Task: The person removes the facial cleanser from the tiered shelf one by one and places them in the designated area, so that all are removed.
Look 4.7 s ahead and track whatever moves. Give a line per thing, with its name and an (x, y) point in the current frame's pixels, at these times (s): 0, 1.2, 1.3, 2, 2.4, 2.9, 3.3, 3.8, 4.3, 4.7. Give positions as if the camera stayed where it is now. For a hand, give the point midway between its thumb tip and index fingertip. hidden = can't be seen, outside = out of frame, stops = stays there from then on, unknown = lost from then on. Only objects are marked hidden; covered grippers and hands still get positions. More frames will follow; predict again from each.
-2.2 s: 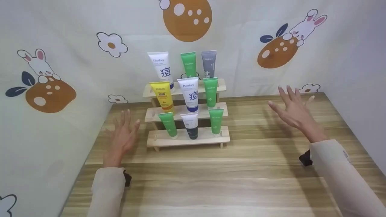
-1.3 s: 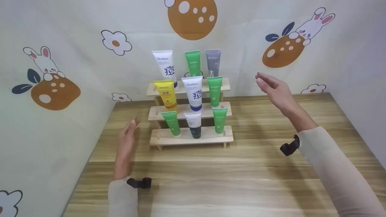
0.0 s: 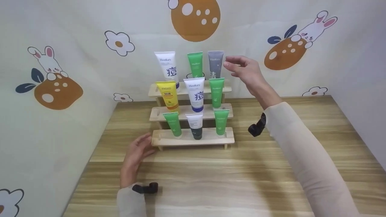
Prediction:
gray cleanser tube: (215, 66) (226, 60) (233, 59) (252, 81) (249, 94) (246, 106) (245, 110) (244, 112) (244, 114) (243, 115)
right hand: (223, 63) (226, 57) (233, 55) (252, 76) (248, 88) (245, 99) (243, 104) (243, 107) (243, 108) (247, 103)

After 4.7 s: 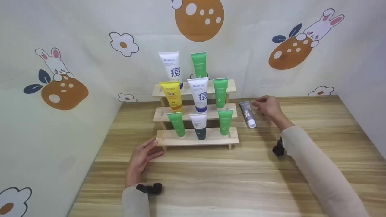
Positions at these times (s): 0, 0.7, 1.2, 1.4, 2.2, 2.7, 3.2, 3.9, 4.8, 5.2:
green cleanser tube: (200, 66) (200, 66) (200, 66) (200, 66) (200, 66) (203, 64) (218, 57) (251, 60) (263, 90) (262, 99)
right hand: (251, 103) (240, 76) (218, 65) (211, 62) (198, 63) (201, 59) (218, 47) (250, 47) (262, 78) (263, 88)

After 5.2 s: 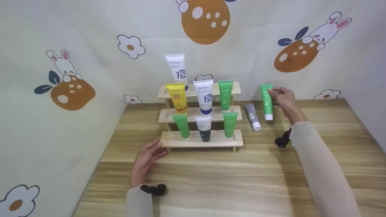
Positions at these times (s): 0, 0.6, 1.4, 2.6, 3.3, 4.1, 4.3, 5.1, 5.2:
green cleanser tube: (267, 102) (266, 111) (262, 115) (266, 117) stops
right hand: (268, 90) (266, 100) (263, 105) (250, 73) (212, 55) (185, 57) (181, 60) (176, 65) (177, 66)

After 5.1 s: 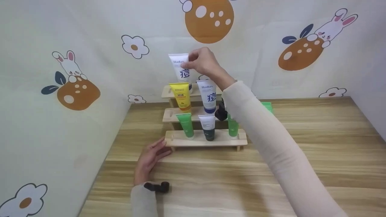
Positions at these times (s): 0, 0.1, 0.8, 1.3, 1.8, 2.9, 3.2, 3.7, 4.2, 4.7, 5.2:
white cleanser tube with blue band: (182, 71) (181, 71) (207, 62) (237, 57) (269, 63) (289, 98) (288, 106) (285, 113) (286, 114) stops
right hand: (180, 65) (180, 65) (206, 54) (238, 46) (270, 50) (287, 86) (288, 96) (284, 104) (288, 102) (283, 80) (254, 83)

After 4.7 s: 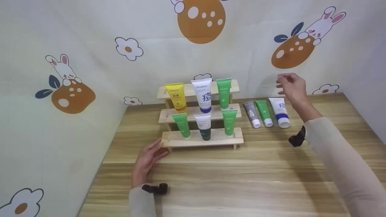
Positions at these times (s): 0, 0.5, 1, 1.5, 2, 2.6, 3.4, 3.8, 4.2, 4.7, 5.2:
green cleanser tube: (224, 93) (224, 93) (224, 93) (224, 94) (224, 94) (237, 92) (265, 89) (285, 87) (297, 97) (296, 108) (294, 111)
right hand: (276, 78) (248, 81) (234, 85) (225, 91) (223, 92) (236, 89) (265, 85) (284, 84) (296, 91) (296, 100) (295, 106)

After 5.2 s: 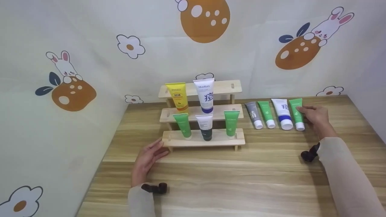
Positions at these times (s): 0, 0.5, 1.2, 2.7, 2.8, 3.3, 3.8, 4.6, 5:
white cleanser tube with blue band: (206, 96) (206, 96) (206, 96) (206, 96) (206, 96) (206, 95) (206, 95) (236, 88) (258, 88)
right hand: (298, 108) (303, 103) (280, 85) (213, 87) (211, 88) (206, 90) (206, 90) (236, 80) (258, 77)

